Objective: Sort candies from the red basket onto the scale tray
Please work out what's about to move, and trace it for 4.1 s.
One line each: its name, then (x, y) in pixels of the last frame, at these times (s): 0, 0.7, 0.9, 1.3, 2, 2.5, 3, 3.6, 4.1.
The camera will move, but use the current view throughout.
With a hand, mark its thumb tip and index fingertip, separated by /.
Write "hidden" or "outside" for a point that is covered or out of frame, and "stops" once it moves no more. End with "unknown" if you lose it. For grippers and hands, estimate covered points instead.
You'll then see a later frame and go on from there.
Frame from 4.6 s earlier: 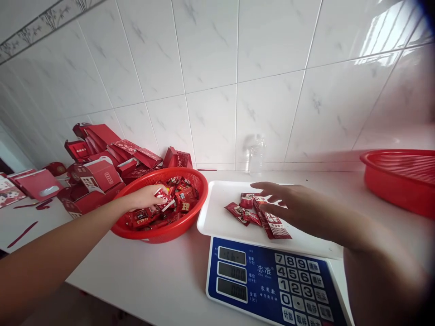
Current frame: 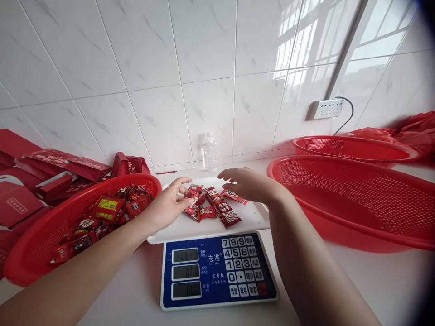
left hand: (193, 197)/(193, 182) (197, 198)/(200, 189) (179, 207)/(182, 192) (153, 263)/(155, 247) (130, 248)/(140, 229) (137, 246)/(149, 229) (139, 242)/(150, 228) (143, 266)/(153, 265) (140, 298)/(155, 292)
right hand: (226, 185)/(219, 180) (225, 189)/(221, 181) (221, 189)/(216, 180) (220, 189)/(216, 183) (174, 208)/(179, 191) (178, 192)/(180, 181) (188, 185)/(187, 177) (112, 229)/(110, 215) (121, 254)/(102, 251)

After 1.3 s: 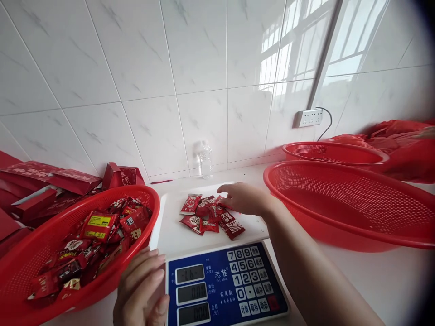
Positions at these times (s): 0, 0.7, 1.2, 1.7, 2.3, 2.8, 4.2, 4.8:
large red packet with cookie picture: hidden hidden hidden hidden hidden hidden (145, 253) (166, 312)
small orange-red sachet: hidden hidden hidden hidden hidden hidden (187, 242) (165, 252)
left hand: (157, 289)/(160, 271) (131, 275)/(142, 250) (138, 271)/(150, 249) (140, 265)/(151, 248) (147, 295)/(159, 293) outside/(162, 325) (130, 251)/(136, 237) (149, 273)/(172, 257)
right hand: (221, 198)/(216, 192) (176, 222)/(178, 203) (179, 204)/(179, 192) (189, 196)/(187, 187) (107, 252)/(104, 235) (115, 279)/(91, 277) (161, 209)/(165, 217) (141, 265)/(109, 250)

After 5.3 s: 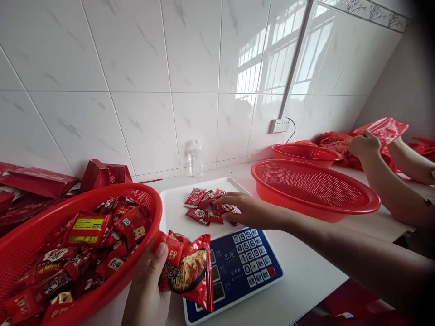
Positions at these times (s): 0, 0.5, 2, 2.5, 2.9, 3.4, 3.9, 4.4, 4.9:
long dark red packet with white stripes: (229, 215) (229, 216) (269, 177) hidden hidden hidden hidden hidden hidden
dark red packet with white characters: (198, 216) (198, 216) (198, 216) (198, 216) (198, 216) (198, 216) (216, 211) (228, 206) (227, 204)
narrow bright red candy packet: (229, 195) (229, 195) (229, 195) (229, 195) (229, 195) (218, 195) (208, 196) (268, 169) hidden
large red packet with cookie picture: (190, 272) (191, 270) (194, 272) (194, 272) (193, 272) (194, 274) (196, 275) (197, 277) (200, 278)
small orange-red sachet: (171, 248) (173, 247) (175, 250) (176, 250) (175, 250) (174, 249) (175, 251) (176, 253) (179, 254)
left hand: (165, 240)/(164, 227) (169, 236)/(170, 228) (173, 247)/(171, 236) (176, 249)/(170, 235) (177, 244)/(174, 229) (173, 239)/(172, 228) (177, 241)/(176, 231) (179, 242)/(181, 238) (181, 243)/(183, 242)
right hand: (222, 217)/(213, 204) (227, 214)/(213, 208) (274, 177)/(277, 172) (282, 183)/(282, 179) (231, 196)/(225, 186) (185, 211)/(185, 191) (205, 198)/(199, 195) (263, 174)/(263, 174) (218, 208)/(215, 190)

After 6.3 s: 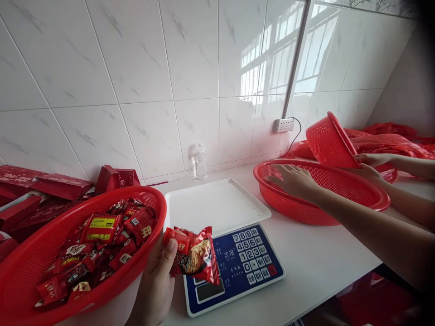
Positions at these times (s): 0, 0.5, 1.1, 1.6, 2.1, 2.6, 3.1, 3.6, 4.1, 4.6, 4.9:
large red packet with cookie picture: (195, 255) (203, 240) (212, 212) (208, 206) (211, 198) (207, 198) stops
small orange-red sachet: (177, 241) (198, 223) (226, 191) (247, 181) (240, 189) (236, 199) (235, 203) (234, 203) (233, 203) (232, 203) (232, 199)
long maroon packet with white label: hidden hidden hidden hidden hidden hidden hidden hidden (124, 248) (135, 219) (195, 215)
small red candy with black and white label: hidden hidden hidden hidden hidden hidden hidden (123, 238) (113, 223) (130, 198) (185, 199)
left hand: (175, 237)/(181, 231) (202, 226)/(207, 218) (217, 207)/(209, 189) (215, 197)/(202, 184) (237, 208)/(219, 195) (146, 225)/(136, 231) unknown
right hand: (266, 175)/(268, 170) (202, 238)/(204, 227) (230, 196)/(234, 201) (251, 185)/(250, 191) (245, 195)/(245, 199) (244, 206)/(244, 208) (243, 209)/(242, 211) (241, 209)/(241, 210) (240, 209)/(240, 212) (239, 208)/(239, 211) (239, 204)/(240, 208)

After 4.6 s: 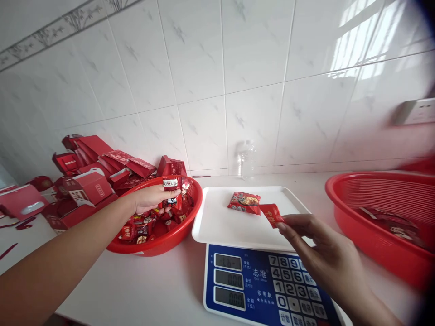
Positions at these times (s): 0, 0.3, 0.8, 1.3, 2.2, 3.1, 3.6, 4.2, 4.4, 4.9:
small orange-red sachet: (271, 215) (273, 211) (273, 210) (272, 211) (279, 206) (267, 212) (265, 216) (271, 218) stops
long maroon packet with white label: (173, 201) (225, 214) (238, 220) (237, 228) (235, 229) (258, 225) (263, 231) (256, 228) stops
small red candy with black and white label: (171, 183) (217, 195) (219, 201) (227, 206) hidden hidden hidden (227, 209) stops
left hand: (187, 192)/(179, 201) (230, 210)/(224, 214) (226, 205)/(224, 203) (234, 214)/(237, 206) (237, 225)/(246, 222) (245, 223)/(252, 223) (261, 223)/(267, 209) (231, 200)/(232, 196) (186, 202)/(184, 204) (152, 240)/(156, 230)
right hand: (279, 224)/(280, 227) (281, 218)/(282, 224) (282, 218)/(282, 224) (284, 219)/(285, 226) (289, 215)/(289, 221) (280, 219)/(280, 224) (281, 218)/(273, 221) (279, 222)/(275, 221) stops

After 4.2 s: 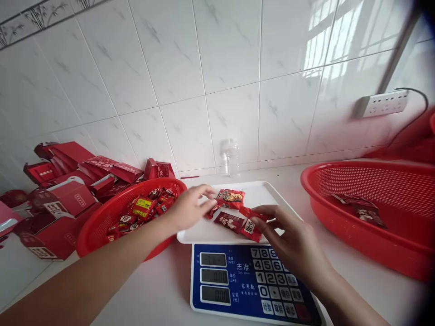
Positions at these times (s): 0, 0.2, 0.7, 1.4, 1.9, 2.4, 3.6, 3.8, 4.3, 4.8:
large red packet with cookie picture: (230, 197) (230, 197) (230, 197) (230, 197) (230, 197) (230, 197) (232, 191) (231, 189) (178, 178) hidden
small orange-red sachet: (248, 214) (249, 213) (247, 212) (248, 212) (257, 202) (264, 195) (260, 207) (259, 206) (257, 208) (254, 209)
square red packet with gold print: hidden hidden hidden (170, 207) (191, 188) (242, 215) (238, 212) stops
left hand: (213, 199)/(214, 196) (171, 205)/(170, 207) (139, 247)/(144, 236) (172, 216)/(171, 214) (188, 189)/(187, 188) (250, 234)/(252, 214) (239, 191)/(234, 188) (236, 195)/(228, 187) (183, 183)/(174, 177) (154, 217)/(156, 215)
right hand: (254, 217)/(252, 216) (254, 218)/(254, 215) (254, 218)/(254, 214) (252, 217)/(254, 213) (263, 207)/(264, 203) (272, 201)/(272, 199) (265, 208)/(264, 210) (265, 208)/(264, 209) (262, 211)/(262, 211) (257, 214)/(261, 212)

